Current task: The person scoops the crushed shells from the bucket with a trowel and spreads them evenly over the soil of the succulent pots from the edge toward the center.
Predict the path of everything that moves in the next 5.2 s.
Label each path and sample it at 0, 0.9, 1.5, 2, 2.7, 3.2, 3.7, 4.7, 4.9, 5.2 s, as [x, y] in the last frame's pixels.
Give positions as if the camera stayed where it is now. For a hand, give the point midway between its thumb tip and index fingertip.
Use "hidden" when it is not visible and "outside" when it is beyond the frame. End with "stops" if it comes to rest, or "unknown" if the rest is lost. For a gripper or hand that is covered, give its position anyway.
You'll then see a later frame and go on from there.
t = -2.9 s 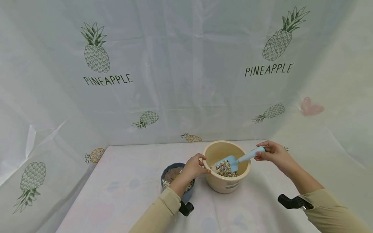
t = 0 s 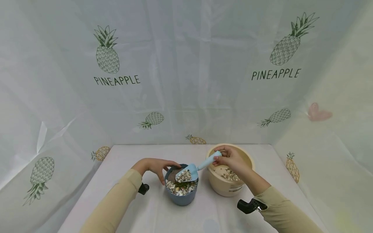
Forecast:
light blue trowel: [197, 169] [194, 169] [190, 171] [187, 171] [184, 174] [185, 178] [182, 174] [184, 171] [186, 172] [189, 171]
left hand: [173, 179] [172, 181] [174, 184] [173, 186] [169, 187] [170, 183] stops
right hand: [216, 156] [212, 158] [207, 159] [203, 160] [199, 165] [200, 172] [195, 164] [197, 161] [199, 162] [202, 163]

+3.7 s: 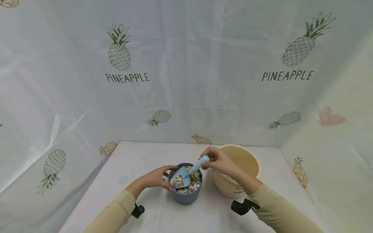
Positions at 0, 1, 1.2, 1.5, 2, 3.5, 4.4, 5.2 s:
light blue trowel: [189, 173] [190, 169] [193, 170] [195, 170] [199, 171] [251, 162] [248, 167] [247, 173]
right hand: [202, 163] [204, 161] [206, 161] [209, 162] [216, 163] [270, 161] [258, 164] [256, 168]

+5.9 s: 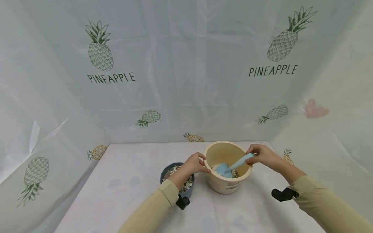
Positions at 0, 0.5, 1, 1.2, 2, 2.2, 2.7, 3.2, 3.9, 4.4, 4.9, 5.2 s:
light blue trowel: [232, 167] [234, 164] [233, 158] [230, 156] [203, 160] [201, 162] [199, 166] [198, 167] [186, 164] [180, 165] [177, 165] [176, 166]
left hand: [210, 168] [210, 167] [198, 163] [190, 162] [164, 174] [166, 179] [174, 177] [173, 176] [161, 176] stops
right hand: [249, 161] [254, 157] [255, 151] [253, 148] [222, 150] [219, 151] [218, 155] [216, 156] [205, 154] [197, 155] [191, 156] [189, 158]

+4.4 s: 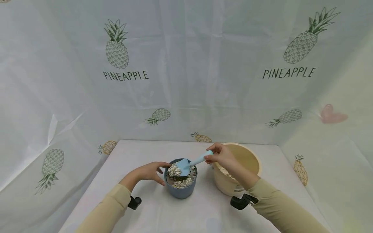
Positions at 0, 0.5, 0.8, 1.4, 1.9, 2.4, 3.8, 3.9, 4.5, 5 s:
light blue trowel: [190, 164] [186, 164] [185, 165] [186, 168] [184, 163] [186, 164] [214, 159] [219, 158] [238, 156] [244, 171]
right hand: [207, 156] [201, 156] [199, 158] [199, 160] [196, 156] [200, 160] [237, 158] [243, 157] [265, 158] [257, 163]

